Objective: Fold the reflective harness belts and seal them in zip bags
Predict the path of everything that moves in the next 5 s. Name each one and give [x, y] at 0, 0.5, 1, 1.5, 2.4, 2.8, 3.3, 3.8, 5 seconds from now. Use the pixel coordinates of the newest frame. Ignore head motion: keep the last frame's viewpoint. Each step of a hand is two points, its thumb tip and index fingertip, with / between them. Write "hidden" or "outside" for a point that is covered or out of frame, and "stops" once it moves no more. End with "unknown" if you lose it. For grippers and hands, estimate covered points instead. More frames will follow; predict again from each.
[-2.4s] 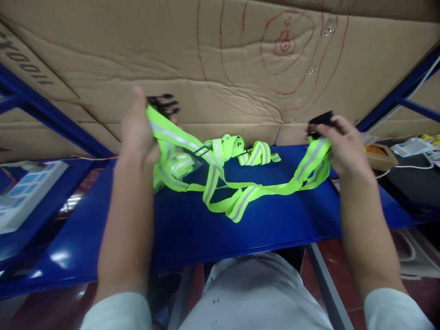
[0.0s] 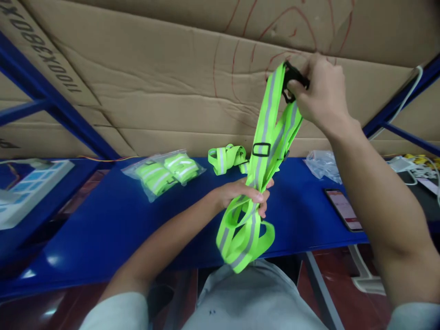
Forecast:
neon green reflective harness belt: [260, 170] [235, 206] [253, 212] [252, 211] [252, 205] [248, 201] [240, 200] [230, 202] [231, 205]
left hand: [265, 204]/[268, 191] [214, 231]/[223, 221] [209, 225]/[213, 187] [195, 212]/[211, 190] [215, 210]/[220, 199] [286, 218]/[286, 202] [275, 220]/[277, 212] [255, 215]/[264, 209] [258, 224]/[264, 208]
right hand: [290, 87]/[298, 82] [297, 183]/[305, 184] [306, 205]/[311, 200] [308, 206]/[307, 204] [310, 206]/[308, 203] [313, 206]/[307, 200] [311, 204]/[308, 191] [301, 203]/[297, 192] [294, 203]/[283, 191]

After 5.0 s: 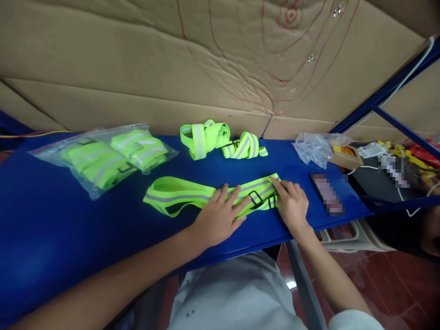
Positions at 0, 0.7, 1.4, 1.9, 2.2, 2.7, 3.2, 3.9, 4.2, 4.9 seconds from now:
neon green reflective harness belt: [212, 196] [209, 197] [208, 215] [208, 213] [221, 204] [236, 198] [240, 190] [242, 197] [246, 194] [240, 219]
left hand: [244, 216]/[251, 198] [242, 221]/[250, 202] [250, 232]/[253, 210] [251, 231]/[251, 209] [250, 228]/[250, 206] [247, 227]/[247, 208] [242, 214]/[240, 194] [242, 222]/[238, 207] [239, 234]/[254, 218] [242, 209]/[240, 208]
right hand: [282, 191]/[271, 178] [274, 187]/[281, 183] [262, 206]/[252, 194] [259, 199]/[265, 189] [261, 197]/[254, 183] [247, 202]/[255, 185] [258, 193]/[258, 176] [255, 204]/[249, 193] [248, 201]/[252, 175] [252, 224]/[238, 208]

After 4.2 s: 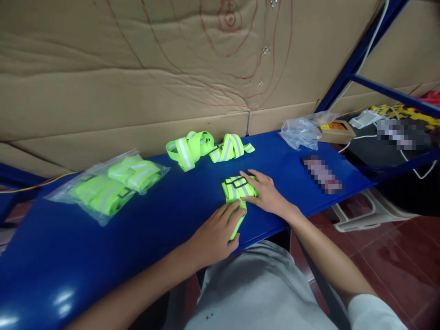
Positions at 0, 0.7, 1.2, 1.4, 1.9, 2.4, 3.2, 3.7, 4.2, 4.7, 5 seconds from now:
neon green reflective harness belt: [237, 192] [232, 217] [229, 216] [229, 215] [229, 216] [218, 196] [219, 192] [324, 114] [329, 113] [275, 148] [263, 153]
clear plastic zip bag: hidden hidden hidden hidden hidden hidden hidden [300, 132] [296, 119] [236, 170] [236, 182]
left hand: [236, 231]/[247, 213] [232, 208]/[231, 207] [233, 201]/[229, 202] [230, 221]/[234, 192] [237, 207]/[232, 190] [219, 188]/[216, 190] [205, 187]/[207, 173] [279, 139]/[277, 136] [279, 115]/[278, 116] [221, 185]/[222, 178] [221, 184]/[222, 176]
right hand: [242, 198]/[241, 173] [246, 219]/[229, 207] [239, 230]/[231, 202] [239, 226]/[233, 199] [239, 229]/[236, 202] [222, 214]/[223, 164] [211, 202]/[217, 187] [325, 109]/[339, 109] [331, 108]/[347, 106] [282, 150]/[278, 132] [261, 159]/[267, 141]

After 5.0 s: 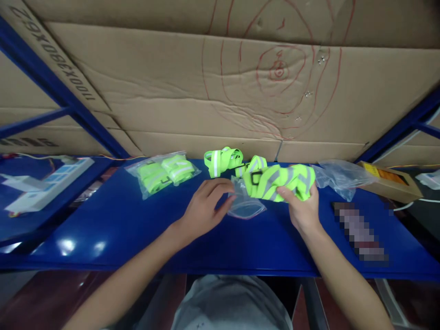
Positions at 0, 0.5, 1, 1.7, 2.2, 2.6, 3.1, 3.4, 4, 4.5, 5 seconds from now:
neon green reflective harness belt: [279, 182] [267, 181] [258, 246] [266, 236] [253, 227] [250, 233] [267, 205] [265, 182] [248, 196] [243, 203] [245, 205]
clear plastic zip bag: [243, 201] [242, 214] [227, 229] [224, 223] [219, 209] [213, 212] [230, 203] [230, 195] [215, 205] [218, 208] [221, 210]
left hand: [233, 198]/[235, 191] [231, 208]/[238, 188] [223, 215]/[225, 197] [201, 206]/[188, 209] [193, 203]/[189, 203] [176, 196]/[170, 196] [235, 222]/[235, 185] [233, 209]/[232, 186] [240, 215]/[235, 186] [240, 217]/[240, 191] [247, 226]/[244, 194]
right hand: [275, 187]/[288, 173] [270, 182]/[275, 173] [263, 259]/[246, 233] [273, 242]/[253, 219] [256, 235]/[243, 212] [254, 242]/[245, 221] [265, 210]/[258, 188] [268, 179]/[267, 173] [245, 197]/[256, 184] [241, 203]/[247, 190] [243, 200]/[245, 197]

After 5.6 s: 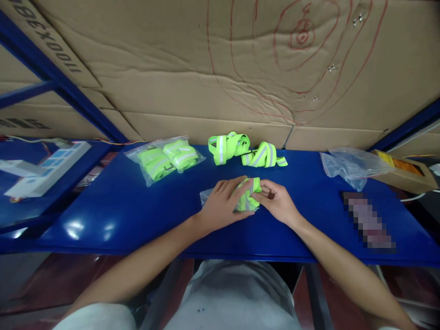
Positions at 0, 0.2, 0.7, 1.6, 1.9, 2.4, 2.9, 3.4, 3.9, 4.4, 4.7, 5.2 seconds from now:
neon green reflective harness belt: [247, 196] [230, 199] [225, 201] [233, 194] [224, 213] [219, 210] [227, 208] [225, 208] [227, 211] [230, 218] [231, 220] [233, 223]
clear plastic zip bag: [230, 198] [227, 200] [227, 202] [235, 195] [225, 211] [221, 206] [228, 203] [227, 203] [229, 206] [231, 215] [231, 217] [233, 220]
left hand: [253, 212]/[253, 181] [256, 216]/[263, 191] [257, 223]/[259, 178] [244, 196]/[235, 178] [241, 197]/[245, 190] [235, 185]/[231, 186] [233, 180]/[235, 185] [233, 178]/[234, 185] [236, 180]/[238, 188] [241, 186]/[237, 197] [243, 188]/[238, 199] [243, 191]/[236, 199]
right hand: [250, 195]/[252, 191] [246, 201]/[256, 202] [249, 201]/[241, 205] [255, 198]/[254, 178] [256, 206]/[246, 202] [261, 193]/[260, 192] [255, 194]/[259, 199] [257, 194]/[261, 196] [254, 193]/[257, 196] [252, 194]/[255, 198] [250, 195]/[253, 196] [248, 195]/[252, 196]

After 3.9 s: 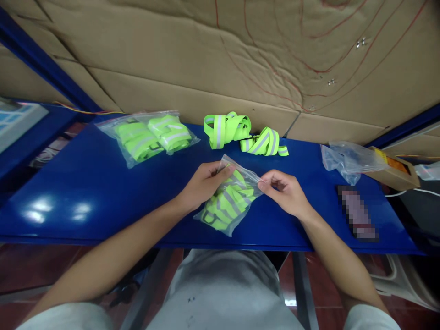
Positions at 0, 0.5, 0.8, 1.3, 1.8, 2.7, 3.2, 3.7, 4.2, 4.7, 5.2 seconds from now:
neon green reflective harness belt: [227, 202] [229, 209] [230, 212] [232, 214] [228, 224] [230, 221] [231, 222] [230, 227] [231, 227] [230, 192] [236, 171]
clear plastic zip bag: [229, 196] [230, 205] [230, 208] [232, 211] [230, 220] [231, 218] [232, 219] [231, 224] [233, 225] [231, 188] [237, 169]
left hand: [240, 168]/[239, 177] [244, 175]/[237, 186] [246, 178]/[238, 189] [245, 180]/[235, 189] [247, 185]/[239, 194] [246, 183]/[245, 184] [246, 181]/[242, 184] [247, 184]/[245, 188] [245, 187]/[246, 189] [225, 155]/[224, 158] [233, 174]/[230, 151]
right hand: [258, 184]/[260, 186] [254, 185]/[256, 188] [252, 185]/[254, 187] [250, 185]/[252, 186] [248, 188]/[247, 188] [249, 188]/[251, 190] [248, 187]/[251, 189] [247, 189]/[250, 191] [247, 191]/[248, 192] [262, 175]/[264, 179] [277, 163]/[270, 163]

